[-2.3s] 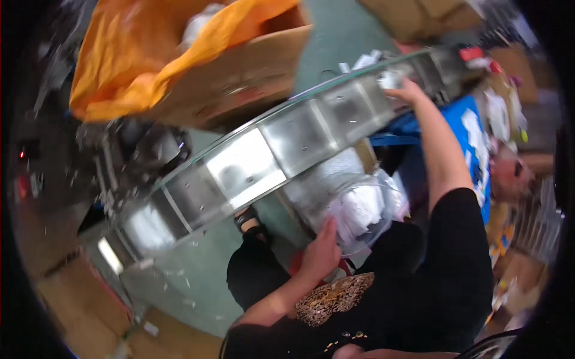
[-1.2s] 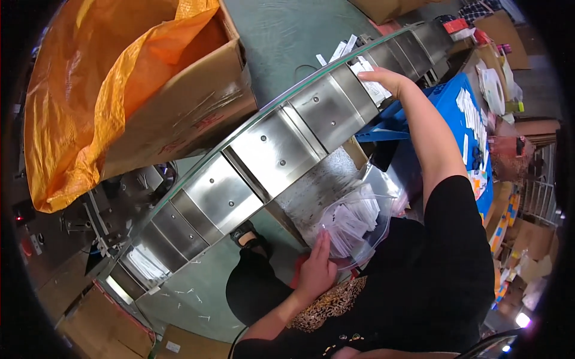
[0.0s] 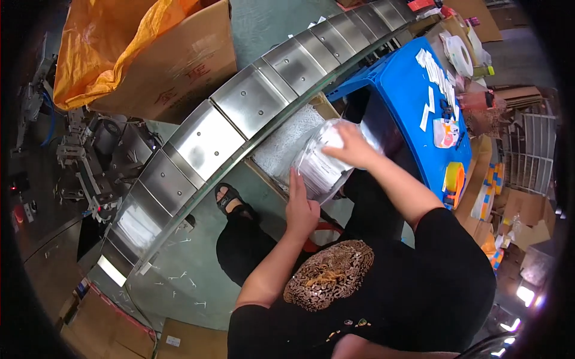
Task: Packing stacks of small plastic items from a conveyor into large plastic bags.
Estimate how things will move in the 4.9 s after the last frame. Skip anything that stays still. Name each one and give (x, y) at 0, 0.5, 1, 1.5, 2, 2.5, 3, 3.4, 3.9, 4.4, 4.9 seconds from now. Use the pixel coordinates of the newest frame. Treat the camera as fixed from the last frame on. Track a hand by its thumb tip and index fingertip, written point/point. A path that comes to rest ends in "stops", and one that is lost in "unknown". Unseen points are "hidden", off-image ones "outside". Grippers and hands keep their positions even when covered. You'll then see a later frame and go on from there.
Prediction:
clear zip bag of white packets: (322, 166) (321, 165) (325, 165) (327, 160) (326, 163) (323, 161) (317, 166) (324, 170) (463, 290) (456, 313) (463, 313)
right hand: (328, 153)/(334, 124) (315, 173)/(325, 133) (321, 160)/(333, 125) (339, 86)/(342, 66) (314, 36)/(308, 45) (343, 172)/(338, 179) (337, 173)/(339, 183) (345, 174)/(343, 177) (476, 277)/(468, 278) (464, 306)/(458, 303) (465, 319)/(487, 275)

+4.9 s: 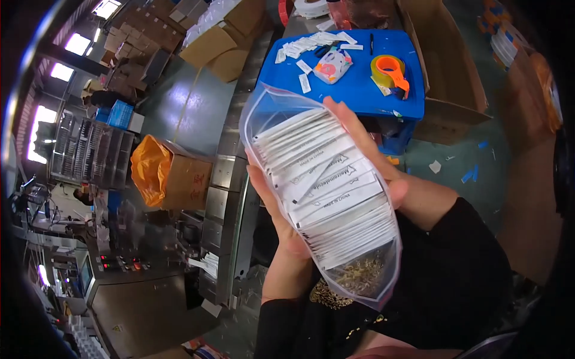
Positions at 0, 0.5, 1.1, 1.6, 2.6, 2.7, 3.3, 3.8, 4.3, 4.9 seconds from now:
clear zip bag of white packets: (323, 190) (301, 202) (303, 200) (305, 198) (298, 219) (301, 217) (285, 203) (303, 185) (308, 210) (299, 215)
left hand: (283, 215)/(256, 157) (272, 229)/(251, 158) unknown
right hand: (408, 200)/(344, 109) (375, 219)/(327, 132) unknown

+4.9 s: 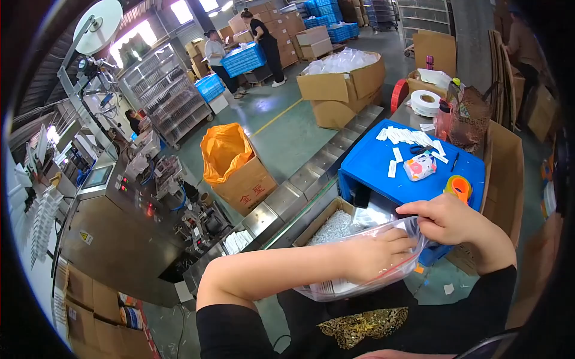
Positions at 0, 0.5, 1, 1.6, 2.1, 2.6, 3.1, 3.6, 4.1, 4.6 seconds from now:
clear zip bag of white packets: (361, 262) (359, 261) (377, 248) (387, 247) (394, 258) (390, 253) (395, 249) (396, 248) (392, 251) (386, 250)
left hand: (395, 273)/(411, 252) (393, 270)/(411, 247) (318, 304)/(335, 275) (323, 275)/(319, 269) (343, 276)/(337, 270) (344, 267)/(340, 262) (349, 252)/(345, 251) (346, 257)/(342, 256) (354, 262)/(352, 260) (336, 260)/(332, 256)
right hand: (424, 223)/(405, 211) (418, 221)/(399, 210) (444, 208)/(426, 195) (459, 214)/(444, 196) (363, 280)/(353, 275) (357, 277)/(355, 272) (358, 257)/(359, 245) (355, 260)/(357, 251) (360, 267)/(360, 261) (394, 248)/(396, 242)

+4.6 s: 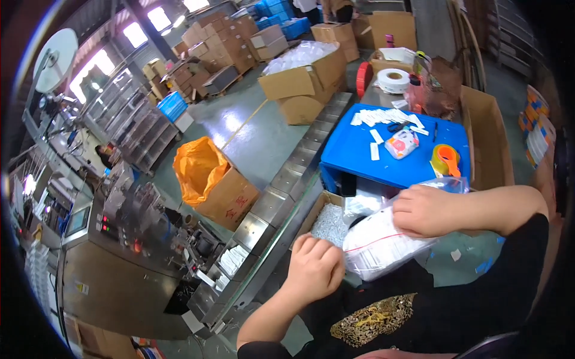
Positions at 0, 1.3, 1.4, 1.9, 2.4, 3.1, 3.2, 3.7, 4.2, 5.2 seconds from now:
left hand: (346, 259)/(341, 256) (367, 252)/(368, 247) (361, 255)/(363, 251) (357, 247)/(352, 244) (362, 241)/(360, 240) (359, 246)/(356, 241) (369, 241)/(364, 238) (368, 235)/(369, 231) (368, 242)/(362, 238) (330, 272)/(329, 267)
right hand: (403, 231)/(403, 225) (378, 250)/(381, 240) (380, 248)/(384, 239) (393, 225)/(390, 220) (374, 238)/(377, 228) (401, 222)/(400, 217) (399, 223)/(397, 219) (380, 230)/(383, 224) (419, 212)/(422, 206) (445, 199)/(445, 194)

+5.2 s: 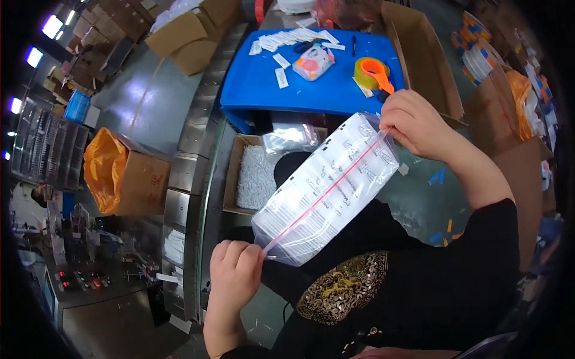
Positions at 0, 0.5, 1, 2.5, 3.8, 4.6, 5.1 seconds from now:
clear zip bag of white packets: (325, 188) (330, 198) (322, 193) (315, 194) (302, 205) stops
left hand: (264, 252)/(258, 249) (261, 262)/(248, 267) (249, 259)/(234, 266) (235, 266)/(223, 261) (240, 223)/(259, 209) (240, 220)/(260, 207) (239, 232)/(257, 220)
right hand: (389, 130)/(389, 124) (399, 137)/(410, 123) (398, 128)/(401, 122) (397, 127)/(399, 118) (320, 172)/(309, 142) (351, 147)/(337, 157) (348, 138)/(326, 149)

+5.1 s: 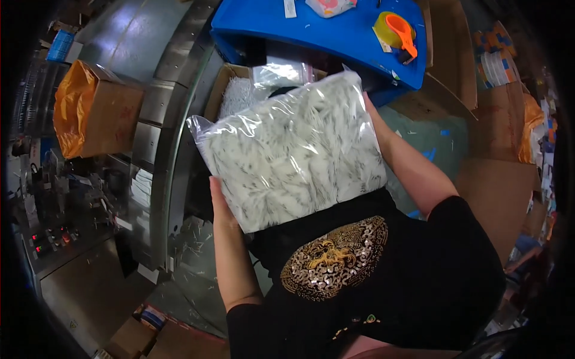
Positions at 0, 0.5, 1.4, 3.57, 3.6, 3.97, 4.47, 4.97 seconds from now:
clear zip bag of white packets: (292, 153) (286, 155) (262, 157) (283, 157) (284, 155) (289, 157) (289, 154) (292, 146)
left hand: (210, 174)/(233, 160) (226, 195)/(240, 178) (194, 185)/(204, 175) (221, 186)/(232, 173) (223, 185)/(235, 172) (230, 181)/(241, 167) (202, 169)/(233, 156) (198, 171)/(217, 149)
right hand: (360, 84)/(329, 90) (342, 128)/(339, 100) (330, 130)/(329, 127) (314, 130)/(298, 90) (314, 131)/(298, 91) (320, 129)/(308, 92) (356, 96)/(344, 93) (373, 87)/(343, 85)

